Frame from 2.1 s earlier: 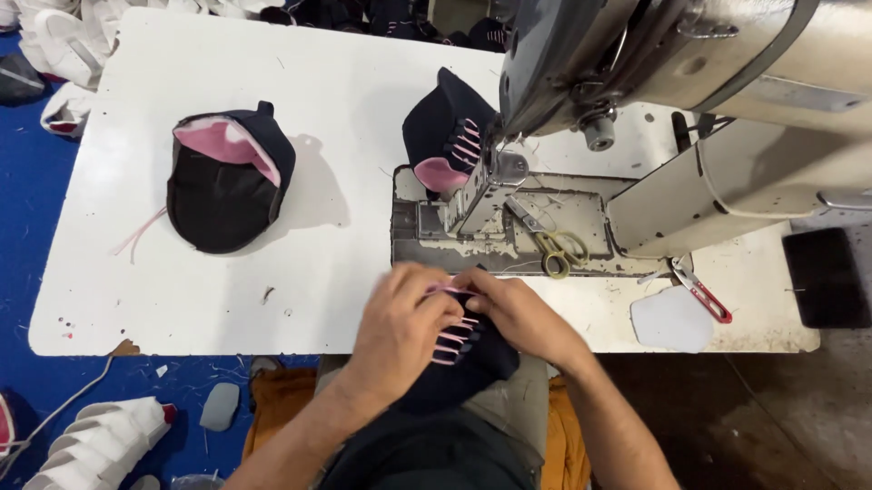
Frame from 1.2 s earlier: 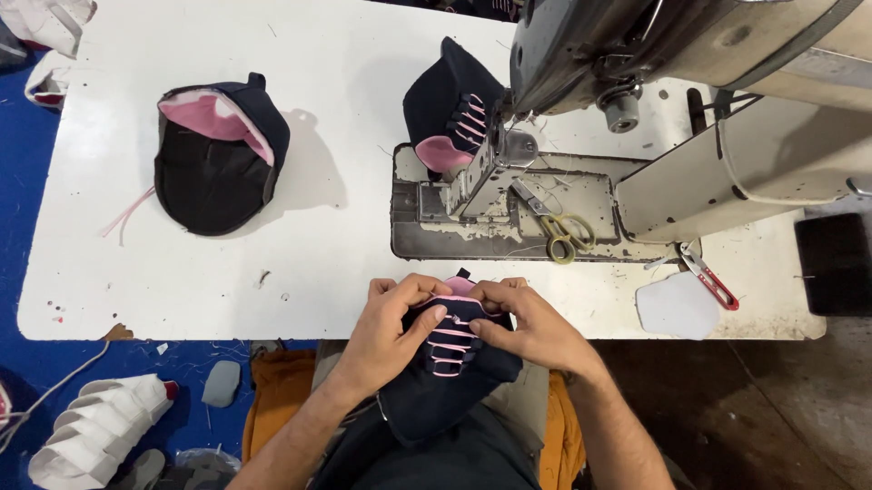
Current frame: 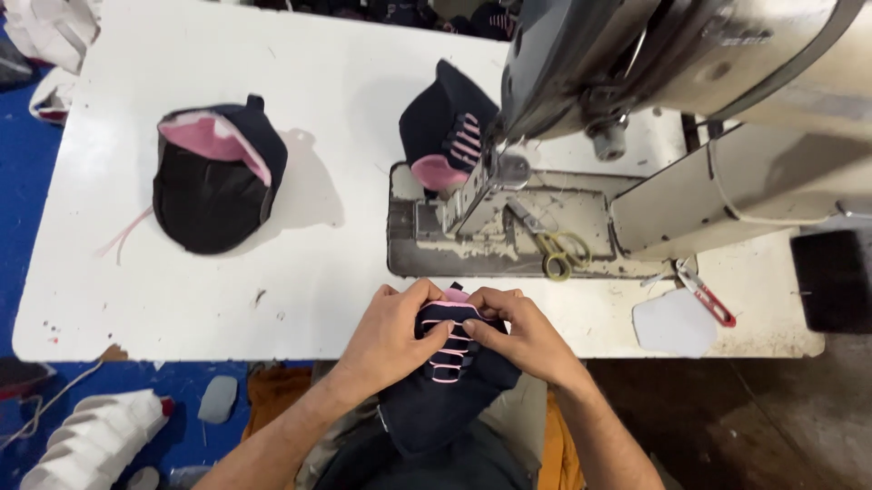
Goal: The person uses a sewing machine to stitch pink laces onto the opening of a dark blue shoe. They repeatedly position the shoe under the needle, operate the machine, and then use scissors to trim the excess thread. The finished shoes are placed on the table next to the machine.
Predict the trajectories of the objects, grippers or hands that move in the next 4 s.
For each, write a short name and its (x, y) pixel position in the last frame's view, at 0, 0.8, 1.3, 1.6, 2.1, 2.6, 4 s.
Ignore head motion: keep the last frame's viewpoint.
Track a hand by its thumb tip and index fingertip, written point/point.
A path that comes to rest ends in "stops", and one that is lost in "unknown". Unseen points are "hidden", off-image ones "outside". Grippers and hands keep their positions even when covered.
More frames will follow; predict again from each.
navy shoe upper with pink laces: (444, 367) (480, 241) (485, 240) (489, 236) (490, 234) (465, 141) (465, 141)
navy shoe upper with pink laces: (444, 128) (444, 128) (444, 128) (444, 128) (444, 128) (449, 109) hidden
left hand: (449, 329)/(444, 306) (475, 178)/(468, 167) (474, 176)/(464, 153) (474, 174)/(464, 155) (477, 173)/(467, 152) (460, 140)/(453, 109) (365, 233)/(387, 247)
right hand: (467, 329)/(464, 320) (499, 178)/(492, 164) (508, 174)/(500, 166) (650, 182)/(695, 138) (785, 218)/(861, 181) (649, 264)/(657, 234) (584, 273)/(587, 246)

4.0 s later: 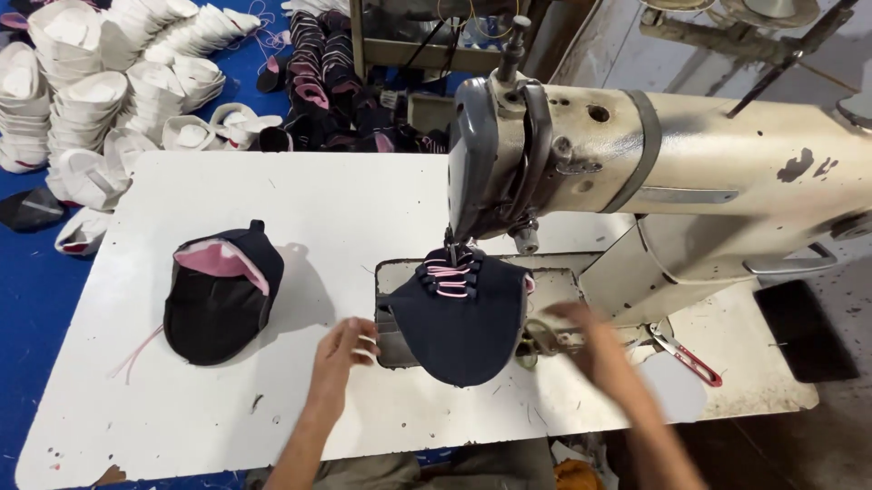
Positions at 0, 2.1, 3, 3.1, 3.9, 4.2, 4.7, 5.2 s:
navy shoe upper with loose pink lace: (222, 293) (228, 300) (432, 443) (431, 440) (430, 441) (427, 444) (426, 422) (404, 386)
left hand: (352, 321)/(373, 331) (275, 324)/(251, 305) (417, 417)/(430, 402) (419, 415)/(427, 405) (439, 445)/(442, 413) (383, 409)/(383, 406) (428, 446)/(446, 426) (384, 395)/(384, 392)
right hand: (549, 340)/(547, 315) (788, 253)/(754, 242) (448, 392)/(436, 372) (451, 396)/(439, 371) (454, 422)/(425, 373) (455, 419)/(432, 376) (440, 405)/(428, 354) (423, 377)/(426, 346)

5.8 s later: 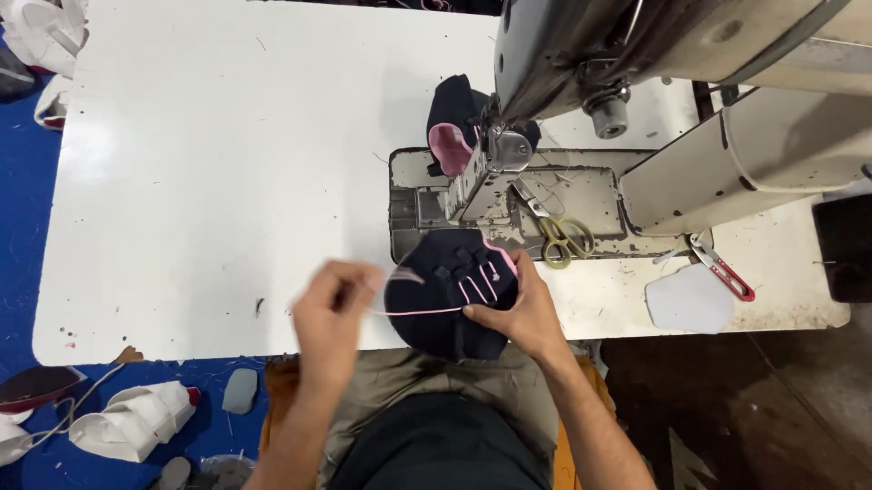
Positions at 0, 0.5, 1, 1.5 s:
left hand: (371, 277)/(372, 274) (411, 291)/(403, 289) (419, 290)/(412, 289) (433, 286)/(426, 276)

